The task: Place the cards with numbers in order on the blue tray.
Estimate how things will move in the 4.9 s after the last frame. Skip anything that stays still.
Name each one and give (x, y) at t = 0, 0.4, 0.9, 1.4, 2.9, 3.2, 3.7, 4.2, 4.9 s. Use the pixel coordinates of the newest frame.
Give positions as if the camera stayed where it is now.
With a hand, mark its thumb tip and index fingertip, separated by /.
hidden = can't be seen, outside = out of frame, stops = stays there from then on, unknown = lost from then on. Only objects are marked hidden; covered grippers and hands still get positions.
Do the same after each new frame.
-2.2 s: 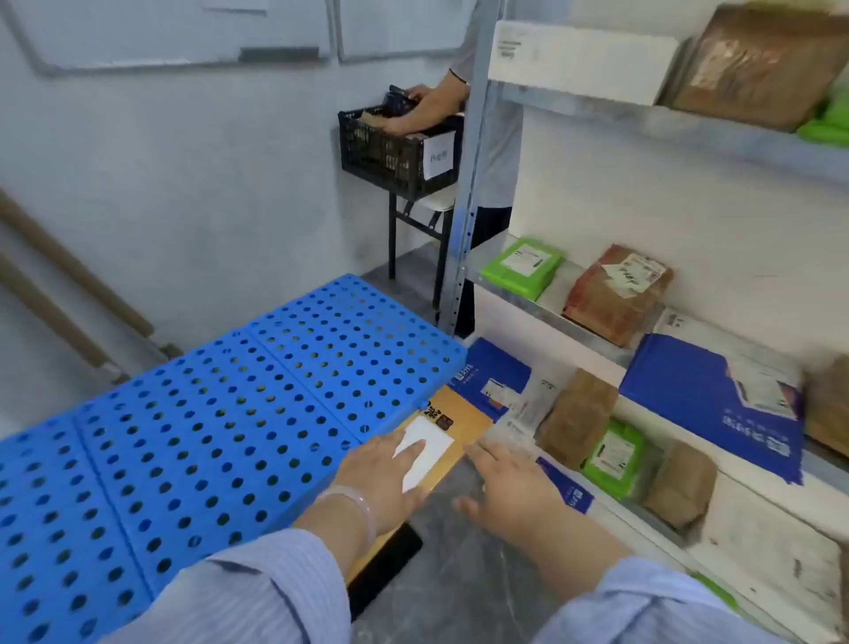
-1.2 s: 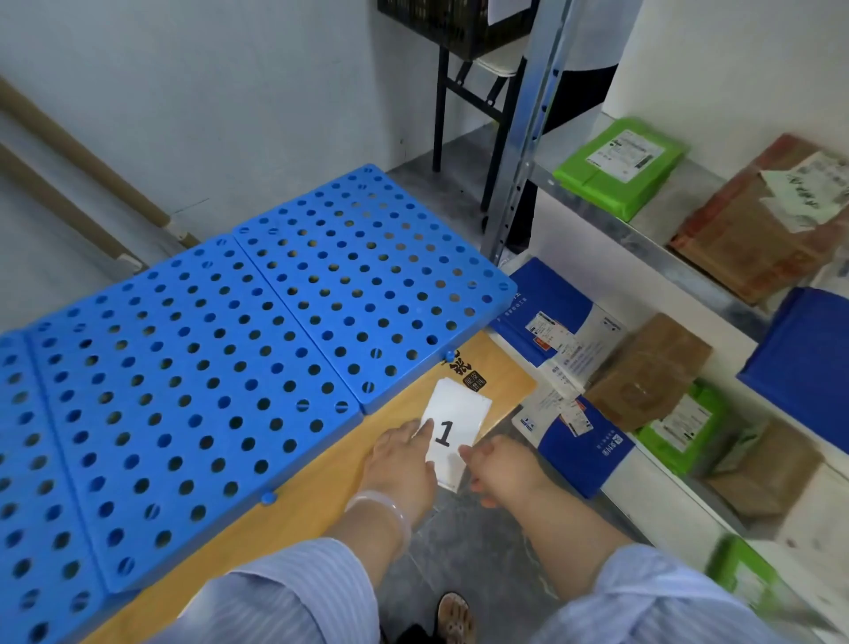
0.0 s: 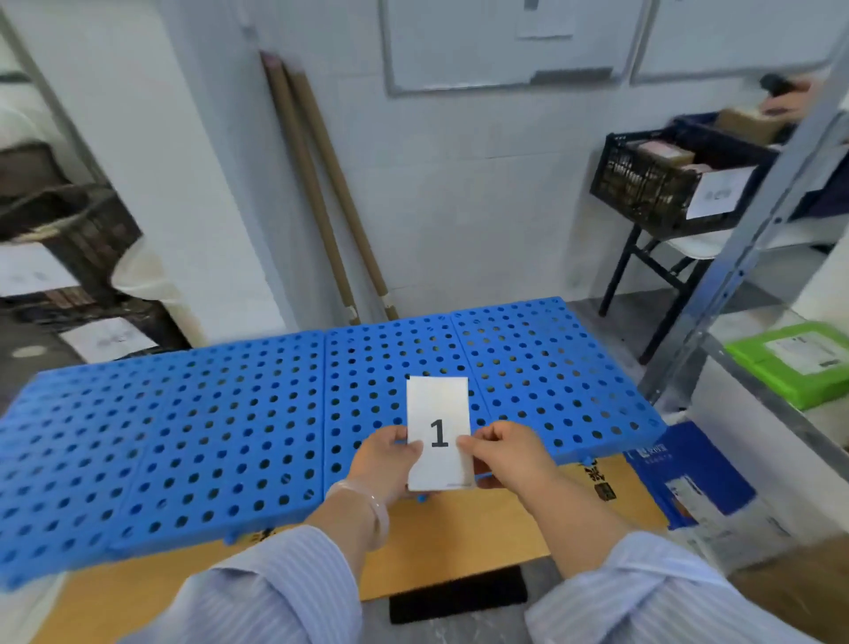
white card numbered 1: (439, 433) (238, 447) (0, 503) (14, 505) (27, 530) stops
white card numbered 2: hidden hidden hidden hidden (108, 467) (172, 460) (277, 458) (271, 494) (276, 513)
white card numbered 3: hidden hidden hidden hidden hidden hidden (219, 460) (189, 471) (215, 456)
left hand: (416, 443)/(421, 444) (211, 461)/(213, 459) outside outside (39, 465)/(38, 469) (110, 461)/(113, 464) (208, 465)/(212, 467) (167, 477)/(170, 481) (192, 461)/(195, 466)
right hand: (461, 436)/(473, 447) (256, 446)/(271, 451) (18, 498)/(27, 495) (25, 504)/(35, 504) (55, 465)/(65, 475) (133, 460)/(137, 468) (261, 450)/(264, 455) (261, 481)/(273, 487) (275, 500)/(286, 489)

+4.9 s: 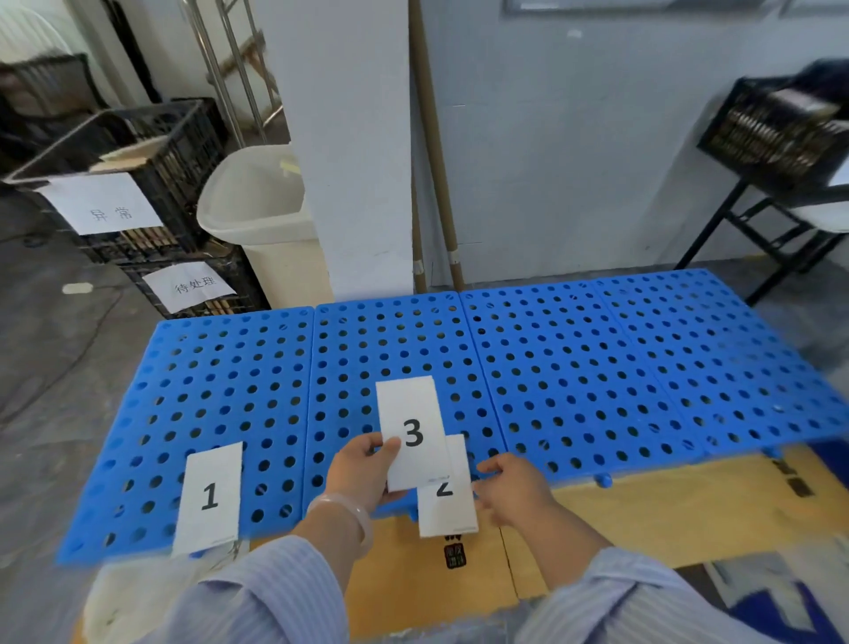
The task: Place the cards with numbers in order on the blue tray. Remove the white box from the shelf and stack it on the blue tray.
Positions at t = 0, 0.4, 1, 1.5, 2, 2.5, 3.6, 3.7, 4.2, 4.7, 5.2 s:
white card numbered 2: (446, 487) (445, 482) (425, 474) (411, 463) (411, 463) (411, 463) (411, 463) (411, 463) hidden hidden hidden
white card numbered 3: (413, 433) (387, 449) (380, 455) (499, 439) (626, 440) (618, 440) (618, 439) (618, 439) (618, 439) (618, 439) hidden
white card numbered 4: hidden hidden hidden hidden (565, 413) (583, 417) (795, 402) (806, 407) (793, 411) outside (844, 422)
left hand: (395, 439)/(395, 443) (368, 455)/(367, 457) (361, 459)/(362, 462) (473, 432)/(473, 438) (545, 420)/(536, 423) (565, 421)/(559, 426) (763, 420)/(761, 423) (781, 426)/(778, 429) (781, 433)/(778, 437) (836, 392)/(799, 372) outside
right hand: (475, 482)/(479, 469) (439, 517)/(435, 465) (434, 468)/(425, 449) (516, 448)/(524, 464) (640, 443)/(656, 457) (633, 440)/(650, 448) (813, 426)/(816, 432) (825, 426)/(831, 434) (823, 435)/(828, 435) outside outside

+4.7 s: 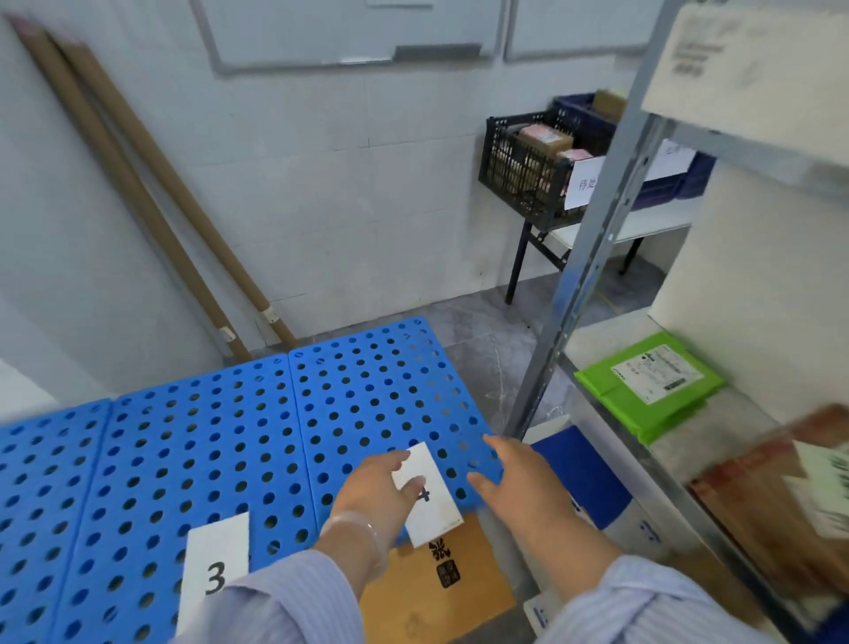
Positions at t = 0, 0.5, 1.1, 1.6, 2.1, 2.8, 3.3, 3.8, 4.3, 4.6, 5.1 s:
white box with shipping label: (756, 80) (756, 80) (756, 80) (756, 80) (844, 126) (820, 132) (807, 140) (798, 145) (632, 201) (462, 271) (366, 339)
left hand: (421, 473)/(408, 448) (480, 461)/(495, 372) outside outside outside (729, 8)/outside (699, 81)/(697, 31) (692, 118)/(688, 47) (540, 235)/(496, 158) (365, 315)/(333, 252) (297, 374)/(273, 338)
right hand: (467, 469)/(486, 428) (500, 482)/(559, 389) outside outside outside outside outside outside (837, 280)/outside (547, 328)/(605, 264) (406, 360)/(436, 322)

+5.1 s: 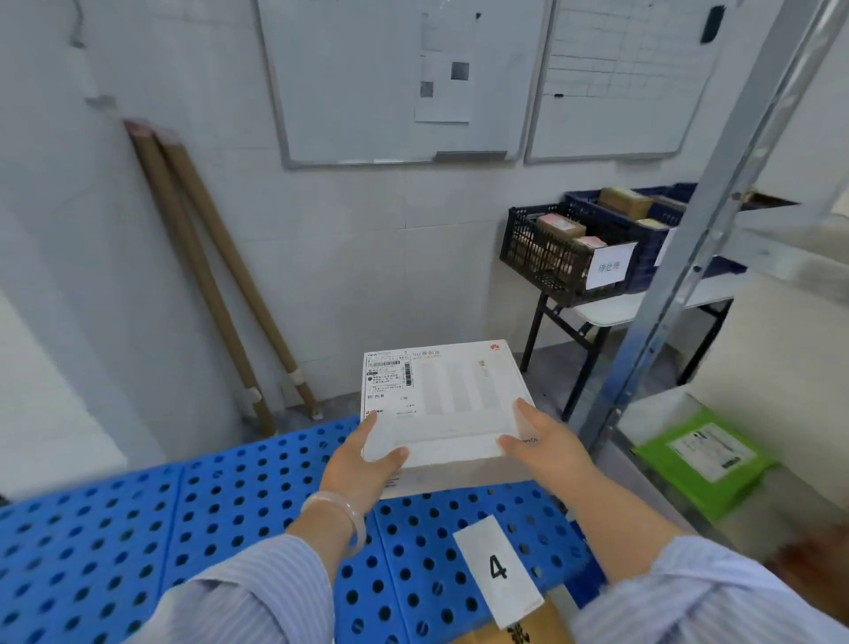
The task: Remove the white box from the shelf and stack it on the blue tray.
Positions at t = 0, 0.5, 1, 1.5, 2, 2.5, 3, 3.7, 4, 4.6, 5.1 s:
white box with shipping label: (444, 412) (440, 434) (430, 440) (432, 440) (444, 432) stops
left hand: (404, 446)/(374, 410) (414, 463)/(382, 436) (411, 475)/(377, 450) (413, 471)/(377, 445) (494, 453)/(478, 394) (800, 627)/(811, 513) unknown
right hand: (502, 435)/(521, 399) (490, 446)/(500, 415) (480, 450)/(485, 417) (479, 447)/(487, 414) (516, 459)/(530, 401) outside/(839, 567) unknown

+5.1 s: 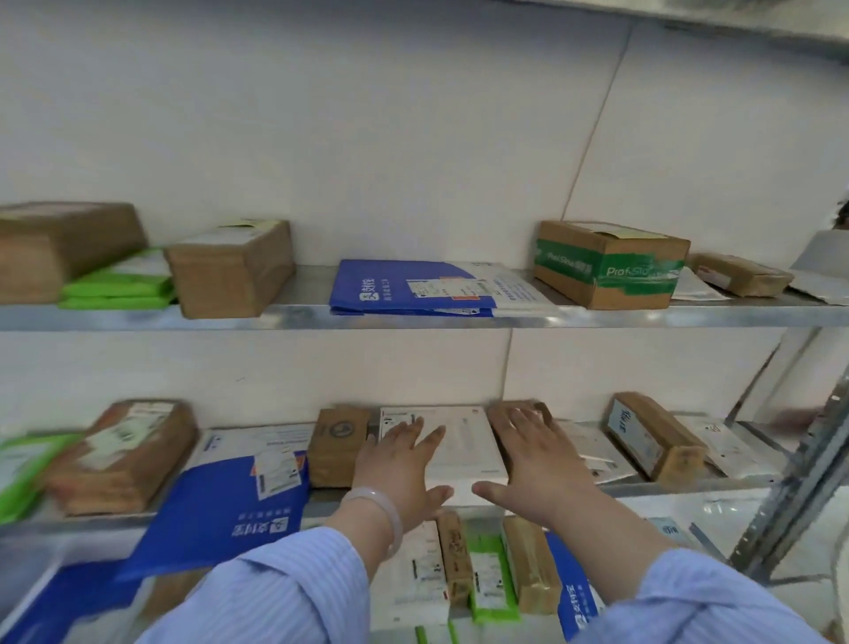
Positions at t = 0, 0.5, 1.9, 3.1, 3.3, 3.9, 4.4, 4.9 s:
white box with shipping label: (448, 451) (448, 451) (436, 450) (417, 426) (368, 447) outside outside outside
left hand: (451, 479)/(441, 416) (368, 488)/(349, 422) (418, 466)/(403, 444) (398, 459)/(361, 429) (352, 488)/(306, 462) outside outside outside
right hand: (470, 477)/(491, 400) (375, 483)/(387, 397) (472, 468)/(491, 443) (454, 438)/(467, 403) (411, 453)/(422, 414) (65, 591)/(94, 514) outside outside

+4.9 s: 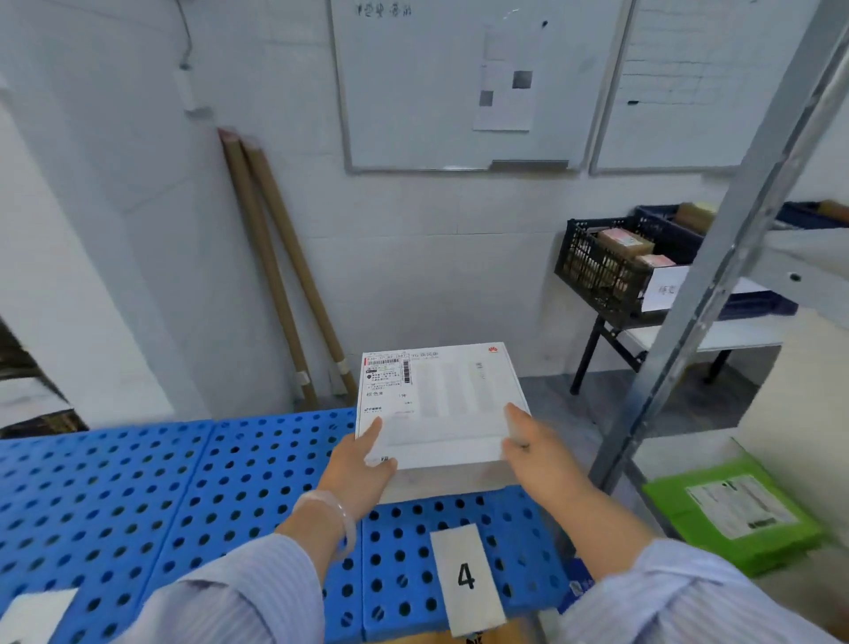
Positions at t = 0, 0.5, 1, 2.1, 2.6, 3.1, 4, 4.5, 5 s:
white box with shipping label: (440, 412) (442, 397) (437, 398) (435, 464) hidden hidden hidden hidden hidden
left hand: (394, 453)/(377, 412) (399, 438)/(383, 408) (399, 440)/(381, 410) outside unknown
right hand: (521, 443)/(517, 427) (488, 423)/(492, 397) (485, 421)/(490, 396) outside unknown

